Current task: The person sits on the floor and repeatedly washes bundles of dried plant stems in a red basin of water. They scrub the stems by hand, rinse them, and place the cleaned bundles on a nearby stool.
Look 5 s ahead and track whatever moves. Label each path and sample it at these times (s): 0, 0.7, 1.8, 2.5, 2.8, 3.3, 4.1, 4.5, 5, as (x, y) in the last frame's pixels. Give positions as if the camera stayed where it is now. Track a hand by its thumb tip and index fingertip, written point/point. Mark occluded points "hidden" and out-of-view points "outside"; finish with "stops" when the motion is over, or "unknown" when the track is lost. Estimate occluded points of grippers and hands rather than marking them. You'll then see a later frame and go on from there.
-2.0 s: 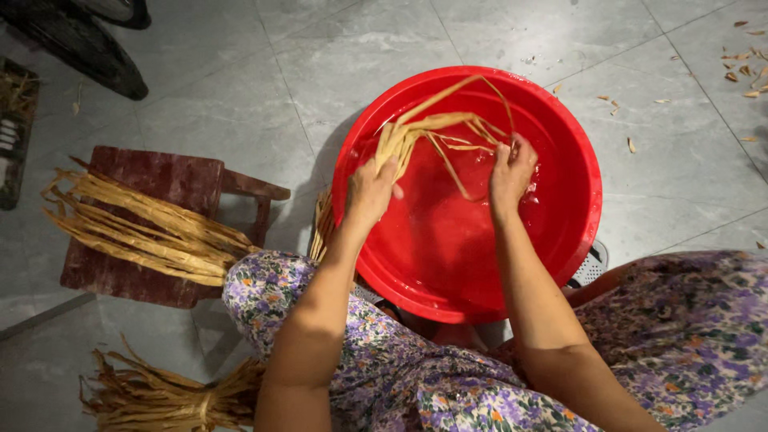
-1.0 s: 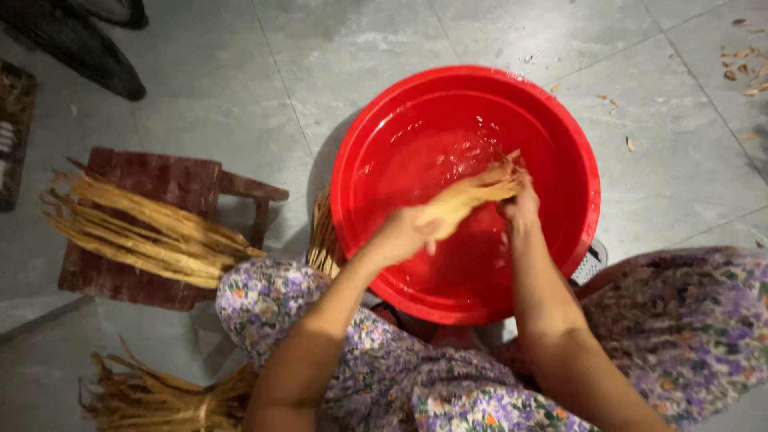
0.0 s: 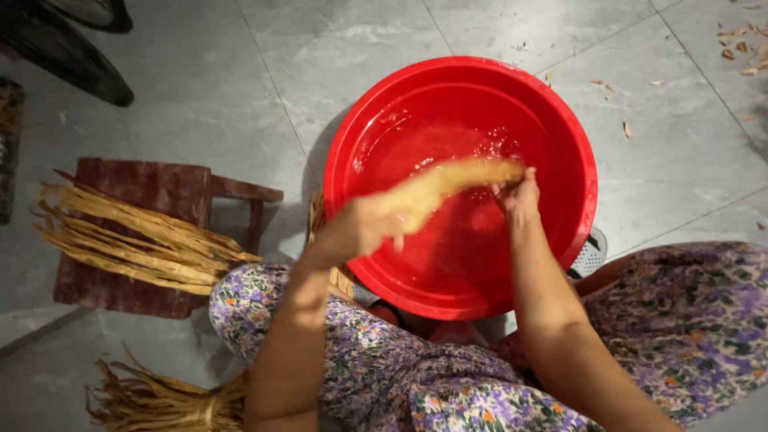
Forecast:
bundle of dried plant stems: (442, 182) (476, 217) (438, 177) (451, 136) (465, 147) (441, 145) (470, 160) (442, 142) (416, 146)
left hand: (405, 217)/(419, 215) (446, 266)/(442, 270) (409, 232)/(408, 234) (449, 194)/(444, 191) (476, 201)/(476, 187) (437, 159)/(464, 158) (481, 181)/(482, 207) (426, 170)/(456, 166) (421, 175)/(445, 165)
right hand: (533, 163)/(508, 158) (492, 175)/(480, 171) (467, 204)/(473, 200) (439, 171)/(438, 159) (468, 157)/(462, 155) (449, 156)/(456, 132) (471, 154)/(458, 153) (439, 169)/(437, 169) (424, 180)/(428, 161)

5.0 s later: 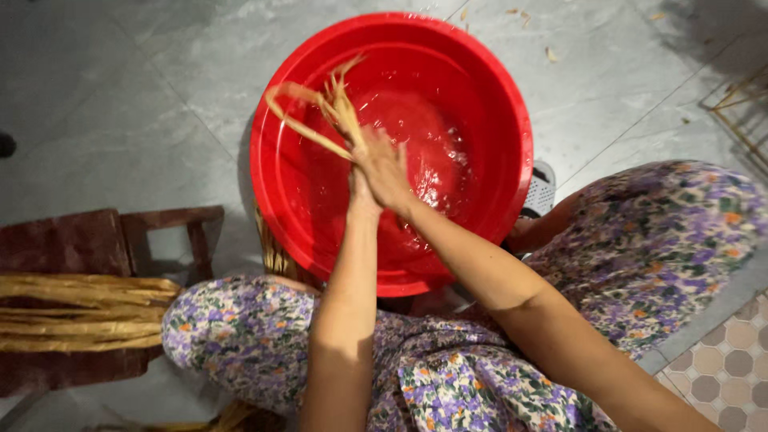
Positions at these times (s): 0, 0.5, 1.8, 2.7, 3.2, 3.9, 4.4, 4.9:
bundle of dried plant stems: (342, 118) (373, 141) (364, 157) (376, 138) (374, 118) (407, 127) (234, 94) outside
left hand: (356, 147)/(379, 130) (357, 151)/(349, 157) (393, 181)/(378, 185) (391, 182)/(393, 197) (391, 157)/(412, 165) (386, 168)/(376, 167) (157, 154)/(153, 140) outside
right hand: (359, 152)/(359, 131) (441, 118)/(435, 118) (405, 178)/(397, 183) (427, 181)/(425, 180) (393, 160)/(390, 172) (425, 92)/(421, 87) (449, 104)/(428, 123) (421, 129)/(408, 130)

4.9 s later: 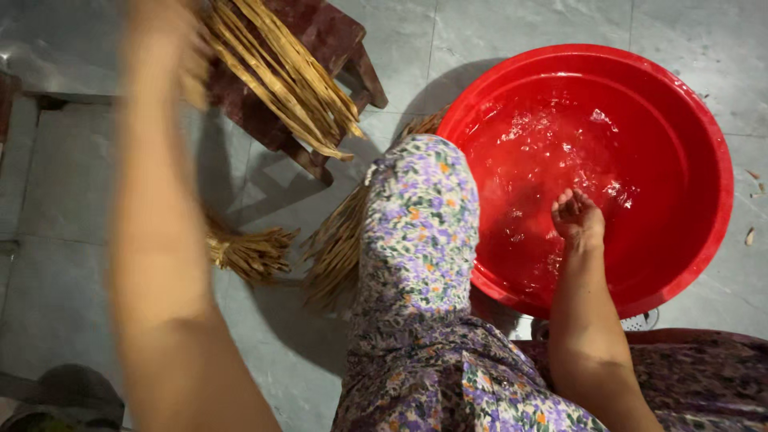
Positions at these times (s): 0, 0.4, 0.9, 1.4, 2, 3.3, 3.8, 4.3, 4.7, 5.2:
bundle of dried plant stems: (198, 60) (286, 107) hidden hidden hidden hidden hidden hidden hidden hidden
bundle of dried plant stems: hidden hidden hidden (380, 187) (421, 137) (558, 150) (568, 160) (604, 149) (601, 130) (543, 152)
left hand: outside (284, 95)/(272, 111) (361, 211)/(348, 198) (370, 194)/(371, 187) (428, 161)/(423, 169) (540, 206)/(525, 190) (542, 210)/(518, 206) (585, 159)/(599, 168) (573, 159)/(581, 169) (521, 211)/(514, 204)
right hand: (585, 198)/(575, 190) (591, 207)/(584, 201) (588, 221)/(577, 217) (581, 212)/(568, 207) (584, 200)/(580, 203) (514, 219)/(514, 216) (524, 218)/(529, 213) (601, 162)/(609, 155) (583, 172)/(601, 165) (568, 221)/(565, 224)

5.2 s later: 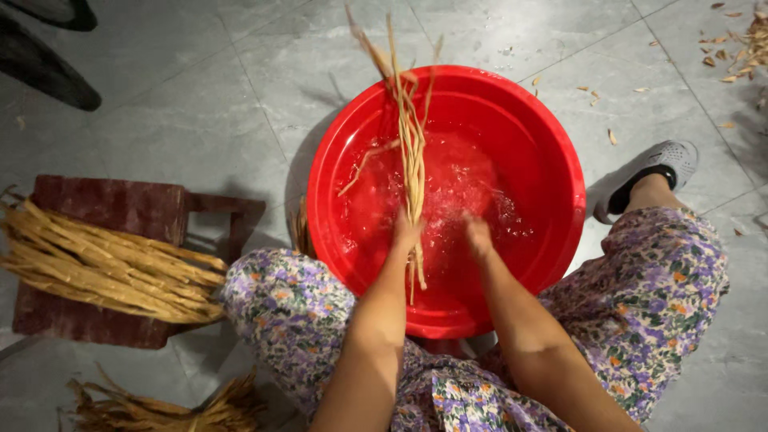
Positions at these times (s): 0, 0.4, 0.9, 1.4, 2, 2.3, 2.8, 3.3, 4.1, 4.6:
bundle of dried plant stems: (412, 162) (432, 166) (425, 157) (413, 156) (481, 178) (460, 182) (448, 195) (451, 226) (474, 228) (415, 153)
left hand: (426, 218)/(418, 215) (465, 233)/(467, 230) (421, 179)/(435, 188) (428, 173)/(451, 184) (492, 224)/(491, 229) (445, 181)/(459, 192) (438, 186)/(460, 188) (468, 224)/(466, 226) (493, 220)/(494, 216) (429, 127)/(434, 113)
right hand: (464, 205)/(466, 205) (460, 195)/(447, 188) (437, 195)/(426, 205) (431, 195)/(428, 183) (482, 168)/(470, 170) (453, 183)/(447, 192) (450, 186)/(453, 177) (475, 199)/(471, 198) (535, 146)/(515, 150) (450, 197)/(444, 149)

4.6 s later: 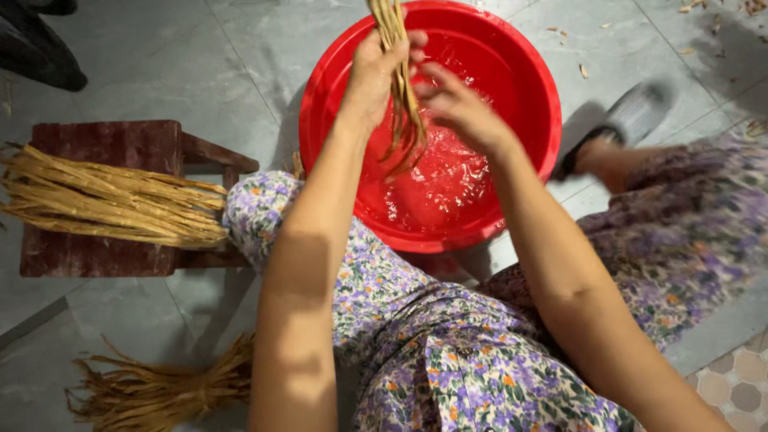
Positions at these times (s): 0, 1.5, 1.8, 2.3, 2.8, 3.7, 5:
bundle of dried plant stems: (396, 66) (422, 125) (425, 110) (425, 106) (420, 136) (429, 122) (368, 62)
left hand: (407, 37)/(410, 24) (414, 160)/(393, 149) (424, 133)/(403, 140) (421, 118)/(421, 119) (438, 207)/(434, 217) (445, 179)/(443, 190) (373, 45)/(381, 39)
right hand: (431, 101)/(423, 67) (441, 170)/(438, 169) (432, 131)/(425, 128) (440, 129)/(434, 124) (438, 199)/(439, 205) (433, 185)/(437, 194) (431, 101)/(429, 107)

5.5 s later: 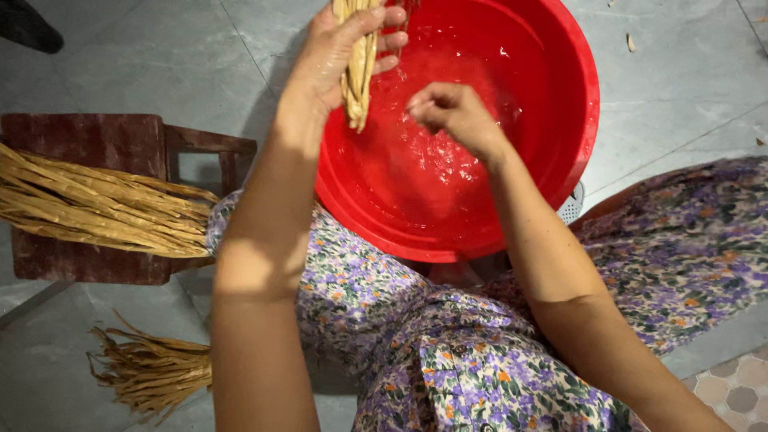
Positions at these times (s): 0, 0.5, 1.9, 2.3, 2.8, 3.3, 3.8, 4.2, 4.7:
bundle of dried plant stems: (358, 48) (352, 24) (415, 78) (478, 126) (446, 64) (486, 135) (426, 57) (476, 149) (438, 87)
left hand: (377, 9)/outside (367, 29)/(370, 26) (444, 153)/(442, 163) (464, 195)/(455, 190) (421, 129)/(417, 134) (451, 168)/(438, 166) (419, 123)/(416, 144) (454, 179)/(458, 164) (421, 143)/(417, 148)
right hand: (415, 108)/(413, 109) (366, 120)/(362, 108) (425, 134)/(425, 138) (488, 92)/(467, 99) (429, 78)/(410, 83) (509, 86)/(500, 86) (405, 91)/(395, 94) (507, 103)/(491, 104) (408, 105)/(397, 109)

